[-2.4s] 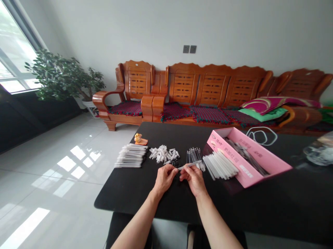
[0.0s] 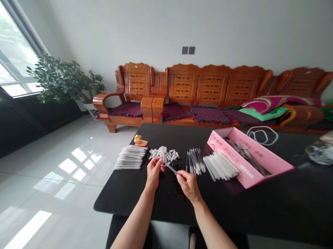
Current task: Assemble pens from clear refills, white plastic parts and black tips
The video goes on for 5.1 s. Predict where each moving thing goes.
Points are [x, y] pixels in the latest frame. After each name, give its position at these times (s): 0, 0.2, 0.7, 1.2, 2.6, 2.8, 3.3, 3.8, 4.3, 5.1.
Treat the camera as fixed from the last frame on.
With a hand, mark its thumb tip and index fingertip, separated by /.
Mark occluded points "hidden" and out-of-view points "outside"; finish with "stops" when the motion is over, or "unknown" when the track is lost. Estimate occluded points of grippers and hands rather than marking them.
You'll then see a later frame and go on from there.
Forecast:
translucent pen barrel: [174, 171] [174, 171] [173, 171] [173, 170] [126, 151] [129, 152] hidden hidden hidden hidden
left hand: [163, 159]/[163, 160] [165, 160]/[165, 162] [165, 160]/[167, 162] [166, 160]/[167, 163] [120, 147]/[120, 148] [121, 148]/[121, 149] [155, 159]/[156, 157] [156, 159]/[159, 158] [156, 160]/[159, 159] [177, 164]/[179, 165]
right hand: [178, 175]/[175, 177] [178, 175]/[175, 176] [177, 176]/[174, 176] [177, 175]/[175, 180] [183, 170]/[178, 171] [183, 170]/[177, 171] [183, 170]/[178, 172] [209, 171]/[209, 172] [209, 171]/[210, 175] [199, 168]/[198, 168]

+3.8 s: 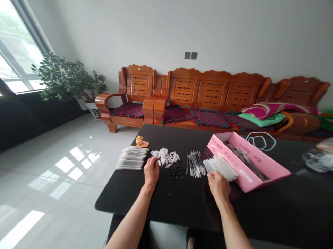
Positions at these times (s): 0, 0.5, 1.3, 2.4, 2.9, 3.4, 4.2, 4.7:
translucent pen barrel: hidden [209, 168] [207, 168] [207, 169] [202, 168] [202, 168] [193, 170] [199, 168]
thin clear ink refill: hidden hidden hidden [186, 153] [183, 165] [182, 170] [185, 174] hidden
left hand: [157, 161]/[160, 160] [157, 161]/[160, 160] [177, 166]/[179, 167] [181, 160]/[181, 161] [173, 171]/[174, 170] [171, 172]/[175, 172] [181, 176]/[180, 171] [173, 168]/[173, 170]
right hand: [209, 174]/[209, 175] [209, 174]/[210, 178] [199, 171]/[199, 171] [199, 170]/[199, 171] [201, 169]/[201, 169] [202, 169]/[201, 167] [191, 172]/[190, 171] [199, 169]/[197, 167]

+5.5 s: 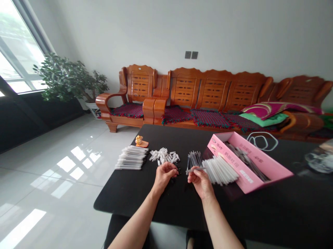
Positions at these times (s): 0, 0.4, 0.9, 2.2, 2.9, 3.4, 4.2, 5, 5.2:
translucent pen barrel: [197, 169] [194, 170] [192, 170] [192, 170] [192, 169] [192, 169] [192, 170] [192, 168] [189, 169]
left hand: [177, 170]/[176, 169] [180, 169]/[180, 169] [181, 172]/[181, 171] [182, 172]/[181, 174] [181, 172]/[181, 176] [180, 171]/[181, 175] [181, 172]/[181, 174] [160, 161]/[160, 160] [160, 162]/[158, 163]

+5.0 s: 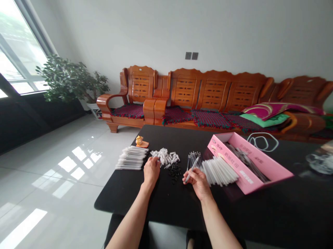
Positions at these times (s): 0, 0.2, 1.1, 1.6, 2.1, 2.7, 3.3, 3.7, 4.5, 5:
translucent pen barrel: [192, 169] [189, 169] [183, 170] [179, 172] [178, 172] [178, 172] [146, 157] [128, 153] hidden hidden
white plastic pen cap: hidden hidden [164, 161] [167, 162] [169, 164] [171, 165] hidden hidden hidden hidden
left hand: [160, 162]/[160, 161] [160, 163]/[158, 164] [165, 159]/[166, 160] [167, 160]/[167, 162] [170, 162]/[172, 161] [172, 163]/[174, 162] [147, 154]/[147, 151] [121, 149]/[121, 149] [135, 153]/[135, 146] [142, 151]/[137, 143]
right hand: [189, 172]/[190, 173] [189, 172]/[187, 171] [187, 173]/[183, 174] [184, 176]/[180, 177] [182, 176]/[179, 177] [183, 175]/[181, 182] [185, 173]/[180, 175] stops

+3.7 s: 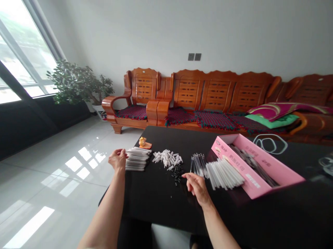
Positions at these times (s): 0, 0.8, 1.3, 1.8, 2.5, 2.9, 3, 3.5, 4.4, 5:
translucent pen barrel: hidden hidden hidden hidden hidden [209, 169] [209, 167] [205, 169] [208, 171] [208, 156]
thin clear ink refill: hidden hidden hidden hidden hidden hidden hidden hidden [184, 159] [188, 168]
left hand: [125, 149]/[125, 150] [139, 154]/[138, 147] [145, 152]/[140, 143] [146, 148]/[142, 141] [161, 170]/[164, 171] [162, 170]/[164, 171] [165, 170]/[167, 170] [192, 173]/[189, 171] [184, 163]/[182, 168] [181, 173]/[180, 177]
right hand: [188, 175]/[183, 176] [188, 175]/[183, 176] [188, 175]/[183, 177] [189, 175]/[183, 177] [210, 180]/[212, 183] [208, 175]/[209, 182] [206, 173]/[207, 180] [200, 172]/[200, 178] [203, 169]/[202, 173] [202, 157]/[202, 159]

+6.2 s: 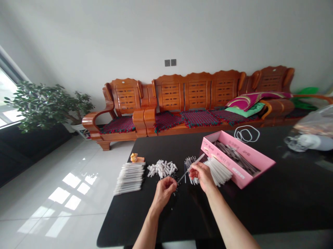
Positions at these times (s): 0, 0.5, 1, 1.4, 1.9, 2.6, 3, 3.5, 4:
translucent pen barrel: [196, 162] [192, 167] [192, 169] [189, 170] [186, 172] [185, 172] [185, 172] [185, 173] [185, 174]
left hand: [177, 183]/[176, 187] [170, 175]/[171, 173] [169, 188]/[171, 187] [171, 180]/[170, 177] [171, 177]/[171, 176] [173, 178]/[172, 177] [174, 178]/[173, 178] [173, 177]/[173, 183] [173, 177]/[173, 184]
right hand: [192, 165]/[192, 167] [190, 168]/[188, 169] [189, 171]/[188, 171] [185, 173]/[184, 172] [180, 173]/[180, 173] [179, 173]/[179, 173] [179, 174]/[179, 175] [179, 175]/[179, 177] [179, 175]/[179, 178]

